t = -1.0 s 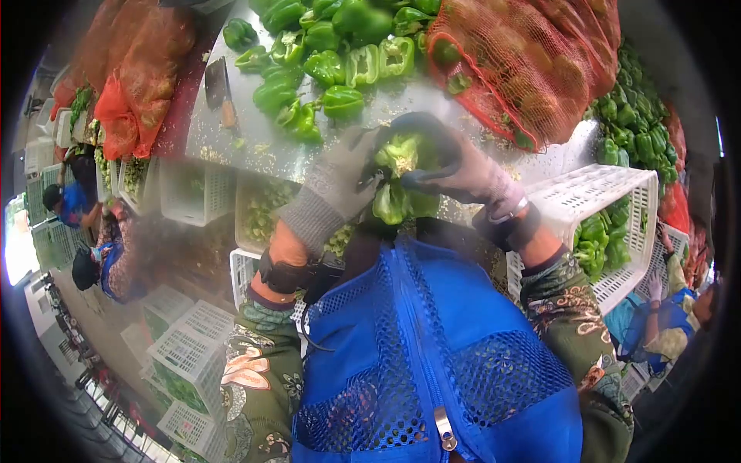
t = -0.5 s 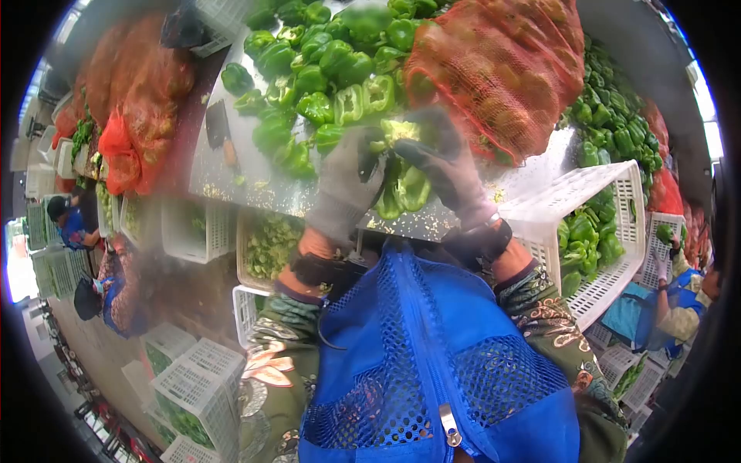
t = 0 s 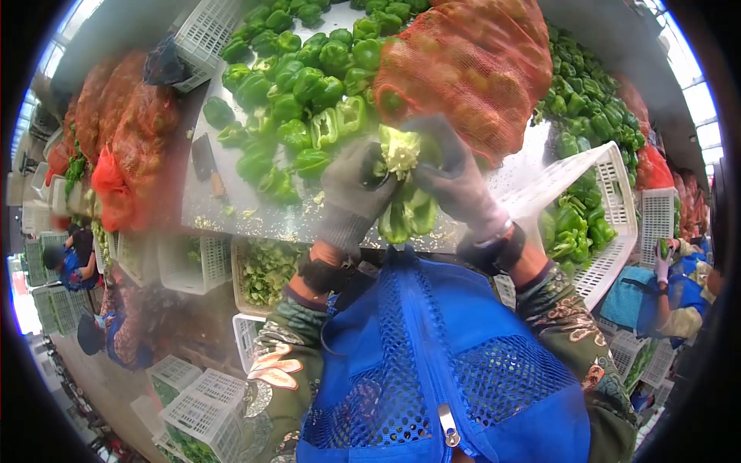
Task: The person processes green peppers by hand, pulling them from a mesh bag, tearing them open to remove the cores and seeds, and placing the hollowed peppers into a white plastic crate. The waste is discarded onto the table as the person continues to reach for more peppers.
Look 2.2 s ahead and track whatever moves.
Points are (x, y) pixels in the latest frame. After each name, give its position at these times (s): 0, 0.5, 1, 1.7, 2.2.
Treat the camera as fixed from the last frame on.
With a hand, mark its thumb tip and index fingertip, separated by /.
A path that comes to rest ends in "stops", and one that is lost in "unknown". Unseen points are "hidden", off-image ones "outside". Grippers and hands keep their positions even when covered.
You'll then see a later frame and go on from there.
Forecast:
torn green pepper: (409, 189) (383, 179) (400, 166) (386, 166) (388, 160)
pale seedy pepper core: (398, 150) (363, 155) (344, 142) (275, 172) hidden
left hand: (394, 174)/(378, 151) (371, 164)/(357, 126) (350, 156)/(331, 118) (287, 182)/(279, 163) (390, 198)/(388, 162)
right hand: (413, 172)/(406, 129) (389, 161)/(376, 130) (392, 151)/(392, 125) (397, 136)/(398, 127) (392, 138)/(395, 126)

